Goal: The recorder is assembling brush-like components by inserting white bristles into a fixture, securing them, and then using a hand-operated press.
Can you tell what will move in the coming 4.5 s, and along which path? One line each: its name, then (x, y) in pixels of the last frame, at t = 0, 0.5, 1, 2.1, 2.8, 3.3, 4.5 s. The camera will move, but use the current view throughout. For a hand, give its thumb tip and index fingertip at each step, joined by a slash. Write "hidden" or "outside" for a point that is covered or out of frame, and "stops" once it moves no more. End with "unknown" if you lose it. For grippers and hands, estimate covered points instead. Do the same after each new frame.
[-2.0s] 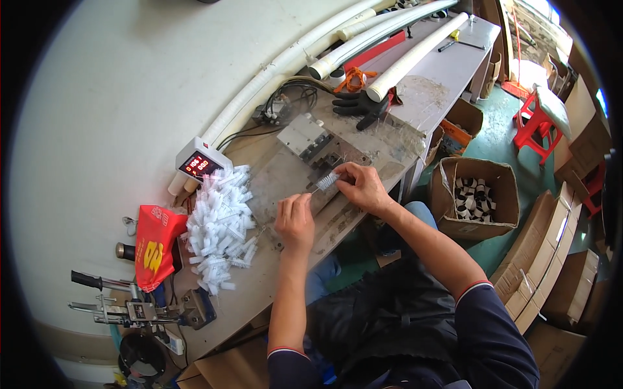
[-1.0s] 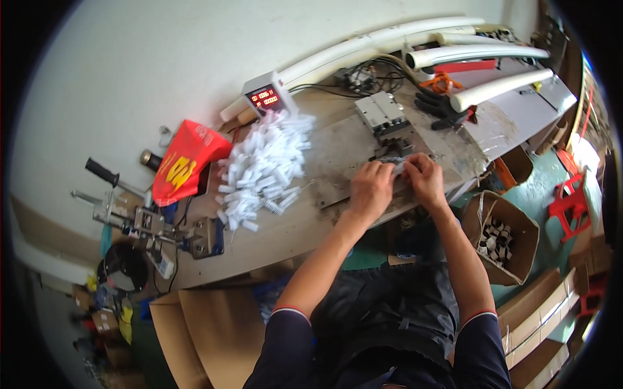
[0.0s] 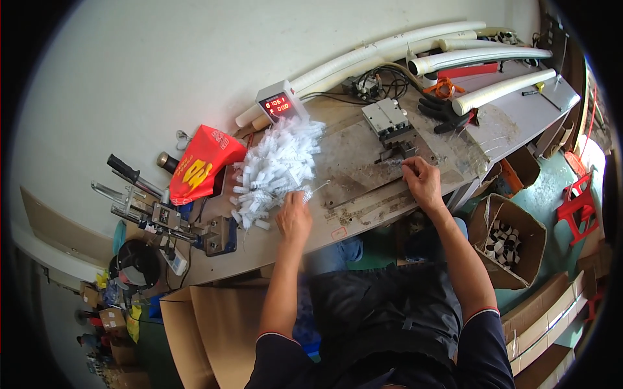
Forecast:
white bristle brush on wire stem: (306, 194) (329, 178) (357, 160) (360, 157) (357, 156) (365, 160) (376, 175)
white bristle brush on wire stem: hidden (388, 184) (404, 161) (404, 154) (403, 154) hidden (399, 159)
left hand: (304, 202)/(302, 193) (377, 182)/(384, 176) (355, 161)/(361, 148) (357, 156)/(360, 146) (355, 156)/(356, 145) (363, 161)/(366, 150) (373, 166)/(375, 162)
right hand: (405, 168)/(405, 164) (393, 181)/(394, 179) (412, 173)/(416, 174) (410, 165)/(414, 168) (408, 164)/(413, 168) (402, 160)/(410, 168) (408, 162)/(405, 159)

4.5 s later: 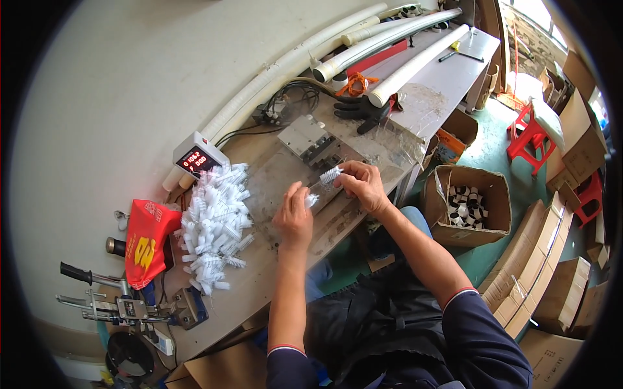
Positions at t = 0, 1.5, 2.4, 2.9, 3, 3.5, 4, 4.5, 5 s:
white bristle brush on wire stem: (311, 200) (325, 200) (324, 199) (255, 261) (254, 262) (238, 262) (240, 257) (240, 228) (299, 204)
white bristle brush on wire stem: (330, 176) (331, 183) (323, 188) (253, 259) (252, 260) (237, 259) (239, 255) (242, 226) (303, 200)
white bristle brush on wire stem: hidden hidden hidden hidden hidden hidden hidden (244, 223) (311, 190)
left hand: (305, 192)/(305, 189) (317, 195)/(317, 191) (318, 205)/(312, 197) (244, 265)/(245, 259) (244, 265)/(244, 260) (227, 265)/(227, 256) (229, 262)/(231, 251) (256, 217)/(246, 214) (322, 196)/(314, 193)
right hand: (340, 176)/(335, 173) (338, 175)/(335, 178) (334, 175)/(328, 174) (336, 177)/(331, 176) (337, 177)/(331, 176) (335, 177)/(331, 177) (333, 180)/(329, 179) (324, 193)/(321, 189) (331, 205)/(335, 204)

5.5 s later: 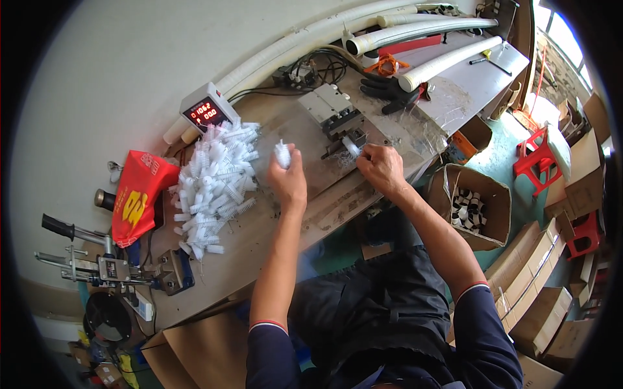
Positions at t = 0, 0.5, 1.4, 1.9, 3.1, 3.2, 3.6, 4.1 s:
white bristle brush on wire stem: (282, 155) (289, 154) (294, 152) (318, 157) (328, 175) (330, 178) (340, 183) (208, 282)
white bristle brush on wire stem: (284, 154) (291, 153) (296, 151) (320, 157) (330, 175) (332, 177) (341, 180) (208, 280)
white bristle brush on wire stem: (350, 146) (352, 144) (349, 146) hidden (351, 147) (352, 151) (345, 163) (204, 266)
left hand: (297, 151)/(293, 148) (299, 152)/(295, 148) (302, 150)/(298, 148) (323, 158)/(317, 153) (323, 172)/(327, 164) (323, 176)/(329, 165) (330, 186)/(334, 173) (212, 277)/(218, 278)
right hand: (362, 160)/(364, 160) (362, 159)/(364, 159) (358, 154)/(364, 157) (352, 155)/(361, 160) (360, 150)/(356, 154) (361, 148)/(357, 152) (344, 160)/(344, 162) (243, 255)/(236, 244)

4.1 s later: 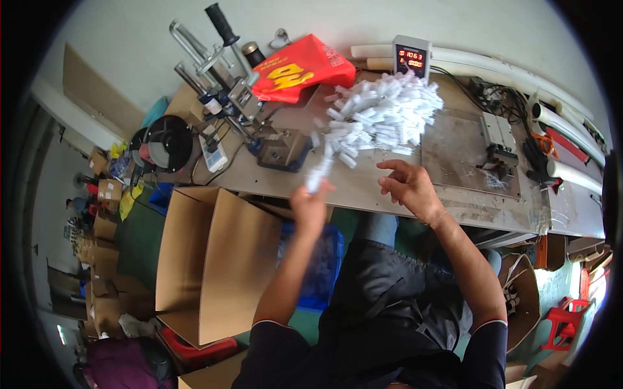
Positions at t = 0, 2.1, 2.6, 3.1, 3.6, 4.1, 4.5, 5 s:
white bristle brush on wire stem: (314, 180) (266, 148) (261, 145) (262, 146) (265, 146) (219, 189) hidden hidden
white bristle brush on wire stem: (316, 178) (267, 147) (262, 145) (263, 146) (267, 146) (221, 188) hidden hidden
white bristle brush on wire stem: (324, 165) (279, 146) (277, 145) (277, 146) (277, 144) (229, 179) hidden hidden
hand press lever with black grip: (221, 24) (317, 80) (317, 94) (319, 100) (315, 98) (225, 21) stops
left hand: (323, 179)/(326, 184) (278, 153)/(279, 148) (274, 152)/(275, 147) (275, 153)/(277, 147) (276, 150)/(276, 149) (231, 186)/(232, 183) (195, 223)/(186, 216) (326, 153)/(320, 145)
right hand: (382, 181)/(379, 170) (329, 83)/(330, 72) (327, 103)/(329, 91) (327, 111)/(334, 101) (325, 108)/(334, 104) (360, 91)/(362, 69) (387, 166)/(387, 162) (374, 185)/(371, 178)

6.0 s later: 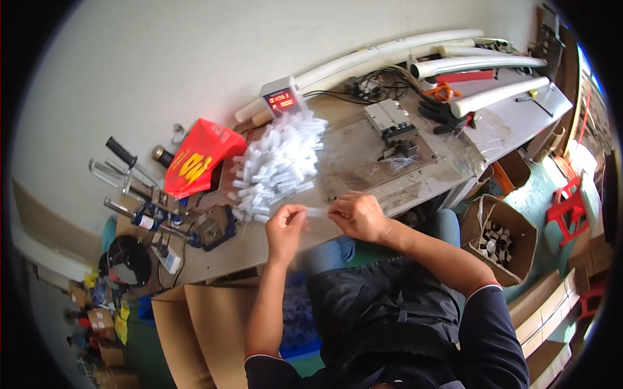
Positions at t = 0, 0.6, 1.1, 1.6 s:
white bristle brush on wire stem: (316, 212) (408, 159) stops
left hand: (302, 213)/(305, 210) (345, 169)/(346, 165) (347, 170)/(348, 166) (350, 171)/(350, 167)
right hand: (334, 217)/(335, 214) (414, 169)/(418, 172) (412, 164)/(416, 167) (413, 163)/(418, 167)

